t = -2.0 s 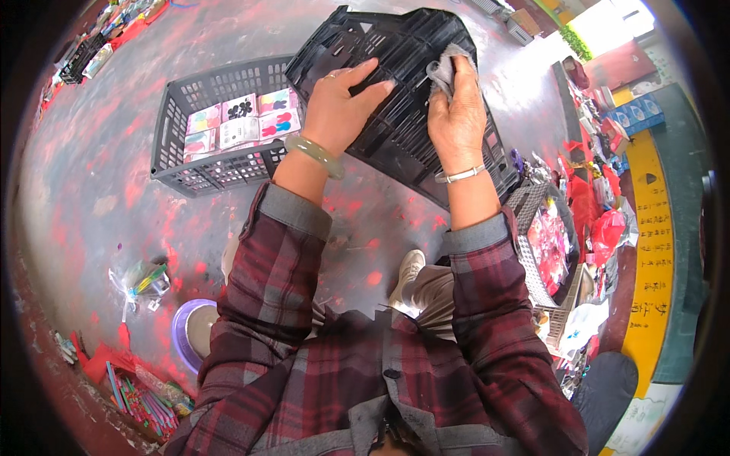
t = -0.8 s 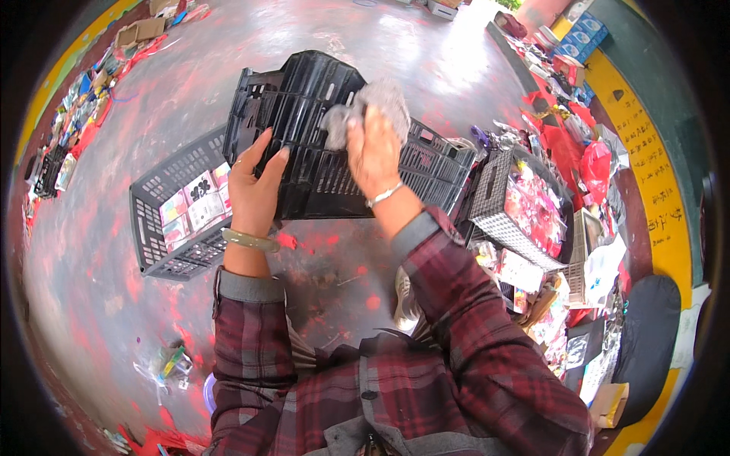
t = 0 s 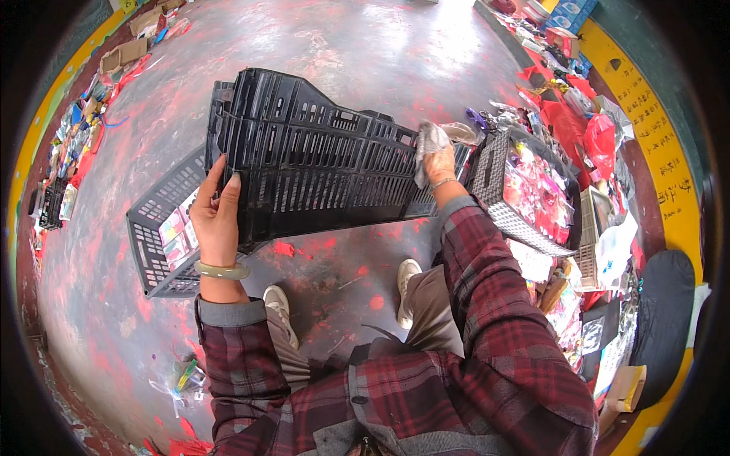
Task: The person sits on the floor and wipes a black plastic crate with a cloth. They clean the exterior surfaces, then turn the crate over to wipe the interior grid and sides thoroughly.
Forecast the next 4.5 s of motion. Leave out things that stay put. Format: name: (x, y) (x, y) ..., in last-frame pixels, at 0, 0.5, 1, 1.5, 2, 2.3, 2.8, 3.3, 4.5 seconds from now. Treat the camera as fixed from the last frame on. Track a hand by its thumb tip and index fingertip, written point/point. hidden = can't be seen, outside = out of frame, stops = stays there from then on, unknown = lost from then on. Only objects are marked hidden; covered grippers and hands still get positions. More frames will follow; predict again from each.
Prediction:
black plastic crate: (319, 160) (329, 157) (326, 154) (331, 155) (318, 152) (310, 155) (299, 153) (295, 157) (303, 131)
grey cloth: (433, 141) (436, 141) (428, 139) (436, 141) (383, 123) (373, 130) (343, 116) (331, 106) (350, 123)
left hand: (234, 177)/(223, 157) (231, 169)/(222, 149) (228, 171)/(218, 152) (233, 171)/(223, 152) (239, 176)/(228, 154) (242, 177)/(232, 157) (246, 179)/(235, 159) (242, 176)/(231, 159) (230, 124)/(225, 115)
right hand: (422, 132)/(421, 125) (434, 141)/(430, 130) (426, 134)/(429, 130) (434, 136)/(437, 137) (380, 117)/(376, 110) (377, 118)/(371, 111) (340, 105)/(343, 101) (338, 105)/(338, 100) (350, 142)/(346, 130)

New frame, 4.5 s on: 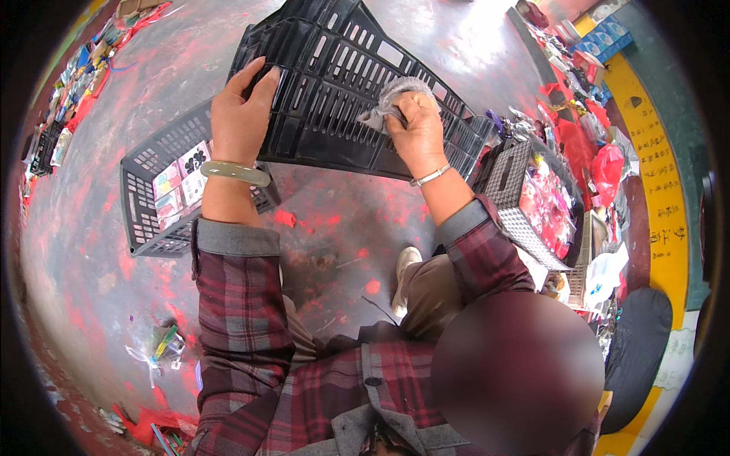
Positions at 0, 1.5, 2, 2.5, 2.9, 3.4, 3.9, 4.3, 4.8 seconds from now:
black plastic crate: (351, 97) (382, 102) (381, 109) (372, 109) (376, 105) (373, 105) (376, 104) (376, 103) (371, 107)
grey cloth: (397, 100) (449, 127) (471, 142) (475, 131) (479, 128) (470, 121) (463, 110) (471, 120) (470, 133)
left hand: (272, 71)/(264, 62) (286, 75)/(270, 61) (268, 76)/(252, 65) (264, 81)/(248, 70) (268, 79)/(253, 67) (266, 81)/(252, 68) stops
right hand: (392, 119)/(392, 106) (439, 127)/(444, 113) (479, 143)/(478, 138) (474, 135)/(476, 128) (485, 127)/(484, 118) (474, 115)/(473, 110) (463, 104)/(463, 99) (473, 115)/(473, 107) (474, 130)/(478, 122)

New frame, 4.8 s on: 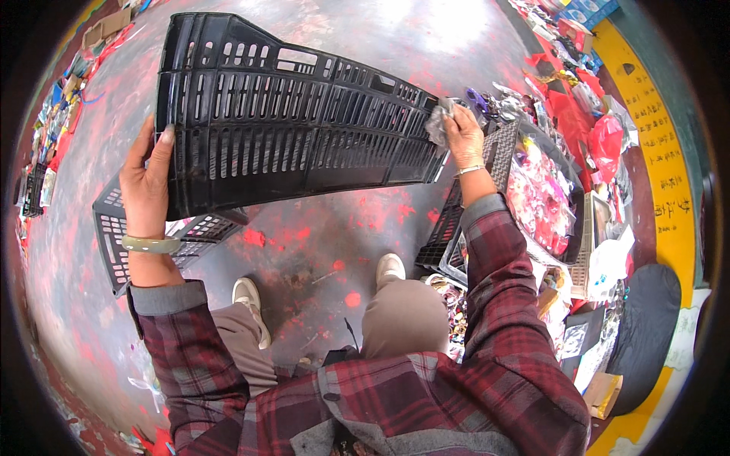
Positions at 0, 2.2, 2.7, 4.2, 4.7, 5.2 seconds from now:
black plastic crate: (294, 120) (303, 130) (311, 131) (289, 123) (281, 157) (293, 156)
grey cloth: (440, 123) (421, 180) (412, 187) (278, 181) (470, 118) (305, 181)
left hand: (168, 131)/(159, 114) (172, 127)/(165, 112) (182, 124)/(175, 105) (211, 120)/(194, 110) (291, 195)/(257, 155) (248, 233)/(236, 191)
right hand: (445, 118)/(449, 108) (419, 182)/(420, 176) (412, 192)/(413, 182) (287, 215)/(272, 203) (456, 134)/(459, 103) (303, 210)/(299, 183)

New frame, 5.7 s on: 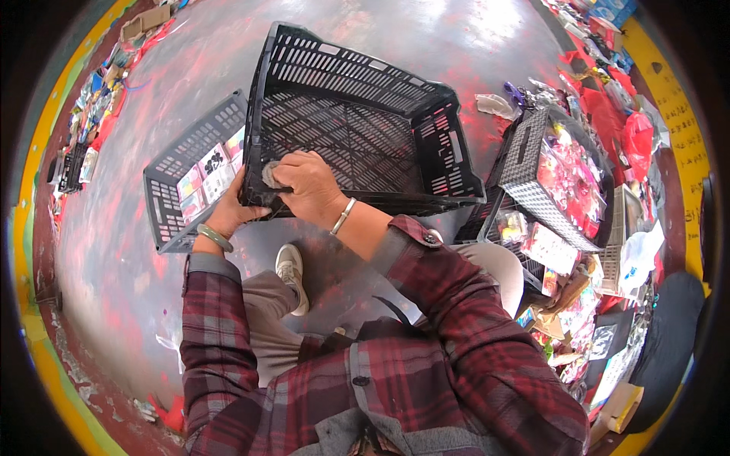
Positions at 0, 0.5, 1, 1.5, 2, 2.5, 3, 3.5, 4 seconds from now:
black plastic crate: (351, 131) (347, 138) (332, 124) (327, 124) (338, 134) (341, 134) (335, 135) (336, 127) (343, 120)
grey cloth: (274, 174) (258, 185) (371, 114) (342, 105) (404, 129) (405, 121) (404, 130) (398, 106) (417, 109)
left hand: (267, 214)/(249, 168) (260, 149)/(251, 123) (259, 170)/(258, 134) (251, 181)/(249, 154) (243, 188)/(234, 158) (246, 187)/(236, 159) (241, 196)/(236, 163) (246, 195)/(250, 166) (247, 187)/(256, 161)
right hand: (281, 192)/(279, 181) (271, 206)/(267, 193) (366, 122)/(365, 113) (335, 114)/(336, 105) (398, 131)/(399, 127) (403, 121)/(402, 115) (398, 130)/(407, 128) (412, 97)/(412, 96) (414, 109)/(417, 106)

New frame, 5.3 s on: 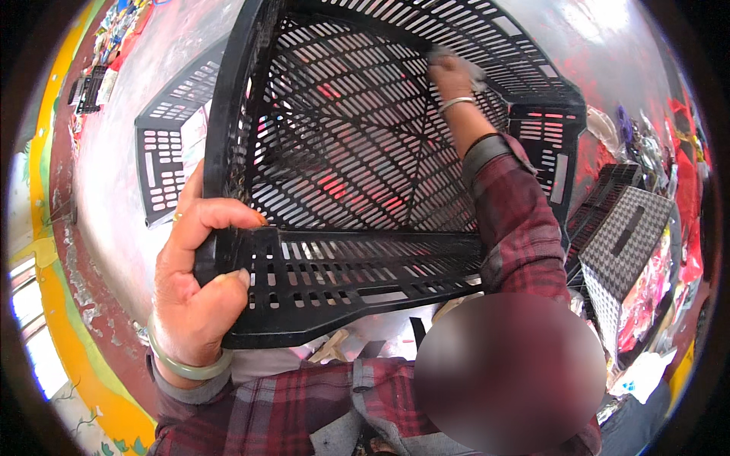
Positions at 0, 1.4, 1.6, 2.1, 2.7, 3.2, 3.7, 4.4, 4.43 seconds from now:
black plastic crate: (382, 142) (393, 160) (383, 169) (376, 171) (347, 190) (350, 186) (359, 192) (375, 181) (372, 182)
grey cloth: (456, 66) (252, 165) (240, 194) (249, 182) (293, 215) (281, 210) (264, 197) (253, 209) (260, 210)
left hand: (235, 284)/(249, 226) (251, 270)/(206, 141) (247, 278)/(206, 148) (242, 276)/(203, 152) (242, 277)/(196, 153) (244, 268)/(200, 146) (241, 272)/(201, 145) (231, 273)/(205, 150) (232, 272)/(204, 150)
right hand: (442, 65)/(446, 61) (244, 172)/(243, 166) (242, 196)/(233, 191) (241, 192)/(234, 176) (336, 243)/(293, 228) (294, 225)/(293, 225) (287, 221)/(266, 217) (275, 227)/(283, 220) (285, 226)/(294, 218)

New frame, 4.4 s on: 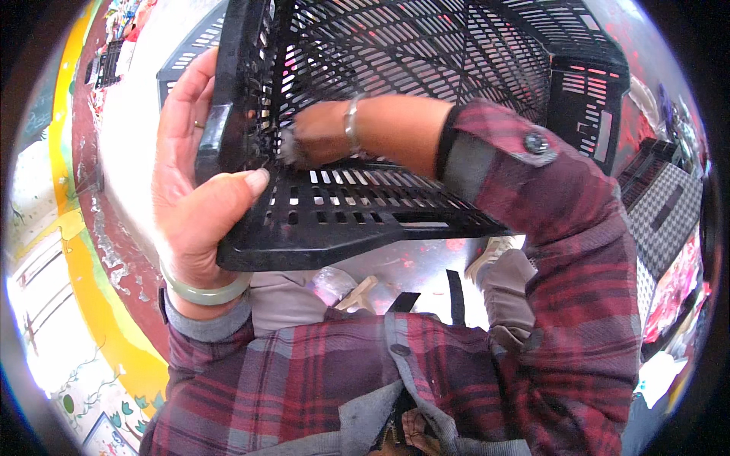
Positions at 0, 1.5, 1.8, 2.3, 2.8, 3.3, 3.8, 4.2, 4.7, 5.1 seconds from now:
black plastic crate: (416, 80) (391, 64) (381, 15) (432, 13) (428, 0) (459, 18) (455, 19) (470, 28) (468, 25) (464, 26)
grey cloth: (290, 146) (482, 163) (504, 177) (360, 133) (494, 103) (447, 71) (533, 102) (436, 38) (505, 41) (544, 96)
left hand: (249, 172)/(227, 55) (238, 132)/(231, 33) (230, 57)/outside (242, 44)/outside (246, 40)/outside (246, 48)/(245, 8) (245, 49)/(241, 9) (245, 47)/(240, 9) (247, 49)/(234, 14) (252, 48)/(234, 18)
right hand: (316, 157)/(326, 150) (478, 186)/(474, 185) (507, 181)/(496, 188) (406, 154)/(379, 140) (532, 66)/(529, 59) (411, 103)/(399, 73) (528, 71)/(535, 64) (392, 56)/(381, 39) (480, 32)/(479, 12) (541, 74)/(546, 65)

